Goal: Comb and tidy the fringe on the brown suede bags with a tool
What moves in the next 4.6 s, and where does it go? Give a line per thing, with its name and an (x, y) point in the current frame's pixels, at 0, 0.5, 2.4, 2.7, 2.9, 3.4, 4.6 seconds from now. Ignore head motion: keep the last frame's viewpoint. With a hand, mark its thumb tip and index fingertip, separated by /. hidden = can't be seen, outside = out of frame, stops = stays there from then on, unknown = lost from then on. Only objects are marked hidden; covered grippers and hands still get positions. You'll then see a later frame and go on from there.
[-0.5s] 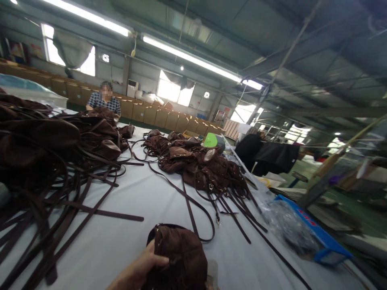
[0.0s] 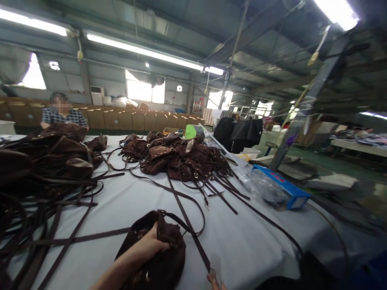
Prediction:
brown suede fringed bag: (175, 260) (185, 275) (173, 264) (184, 267) (186, 272) (191, 284) (179, 282)
small gray comb: hidden (203, 264) (274, 287) (191, 255) (226, 265) hidden (180, 273)

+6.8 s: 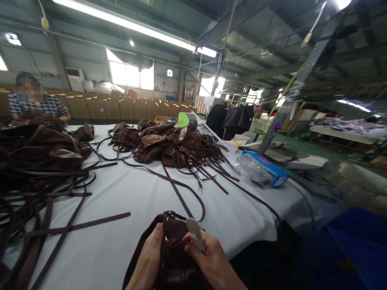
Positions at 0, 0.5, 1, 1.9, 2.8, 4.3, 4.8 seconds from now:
brown suede fringed bag: (169, 254) (162, 253) (164, 260) (140, 231) (156, 236) (156, 242) (156, 241)
small gray comb: (195, 235) (174, 244) (173, 235) (156, 238) (177, 231) (188, 216) (171, 236)
left hand: (163, 219)/(176, 223) (149, 220)/(167, 222) (169, 234)/(173, 231) (148, 215)/(149, 210) (150, 231)/(151, 219) (167, 249)/(170, 218) (158, 225)/(159, 213)
right hand: (186, 245)/(185, 242) (164, 251)/(168, 257) (176, 234)/(174, 234) (164, 245)/(159, 237) (179, 246)/(174, 228) (184, 216)/(182, 227) (165, 247)/(168, 245)

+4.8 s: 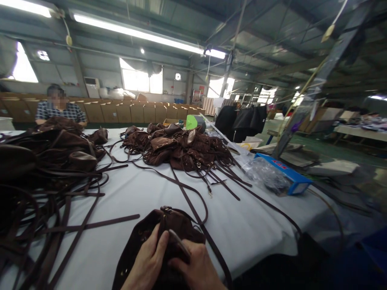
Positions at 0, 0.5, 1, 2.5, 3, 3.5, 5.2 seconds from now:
small gray comb: (179, 244) (191, 228) (203, 234) (188, 259) (181, 253) (167, 257) (221, 236)
left hand: (166, 231)/(168, 219) (174, 246)/(175, 229) (171, 231)/(172, 224) (157, 229)/(162, 224) (158, 235)/(163, 230) (160, 246)/(159, 238) (158, 227)/(164, 227)
right hand: (174, 255)/(176, 254) (188, 230)/(185, 237) (209, 238)/(204, 226) (188, 266)/(185, 247) (183, 270)/(181, 245) (171, 273)/(169, 251) (215, 237)/(213, 230)

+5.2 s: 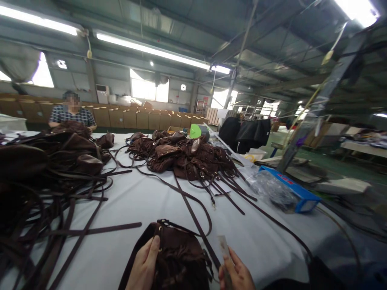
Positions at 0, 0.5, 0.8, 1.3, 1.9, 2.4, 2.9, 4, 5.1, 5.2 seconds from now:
brown suede fringed bag: (171, 256) (162, 256) (157, 232) (153, 223) (156, 233) (162, 227) (174, 232) (174, 219) (177, 231) (180, 224)
small gray comb: (225, 252) (183, 257) (173, 234) (157, 202) (149, 214) (162, 221) (190, 219) (178, 220) (186, 210) (172, 216)
left hand: (163, 237)/(168, 237) (150, 248)/(152, 245) (145, 239)/(134, 234) (142, 237)/(149, 222) (150, 242)/(153, 234) (156, 218)/(158, 223) (171, 237)/(174, 225) (171, 221)/(170, 218) (168, 211)/(168, 220) (172, 208)/(169, 217)
right hand: (220, 252)/(217, 245) (178, 261)/(178, 247) unknown

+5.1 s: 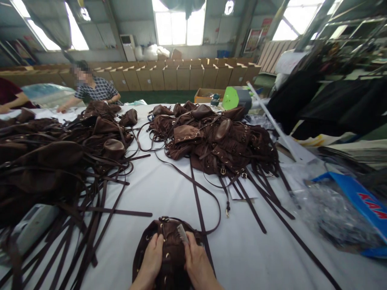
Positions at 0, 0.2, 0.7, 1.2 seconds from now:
small gray comb: (183, 235) (167, 237) (197, 227) (177, 237)
left hand: (163, 233)/(166, 234) (165, 233)/(166, 233) (165, 245)/(165, 244) (165, 240)/(165, 241)
right hand: (186, 241)/(181, 232) (181, 254)/(172, 234) (208, 241)/(200, 225) (191, 249)/(187, 232)

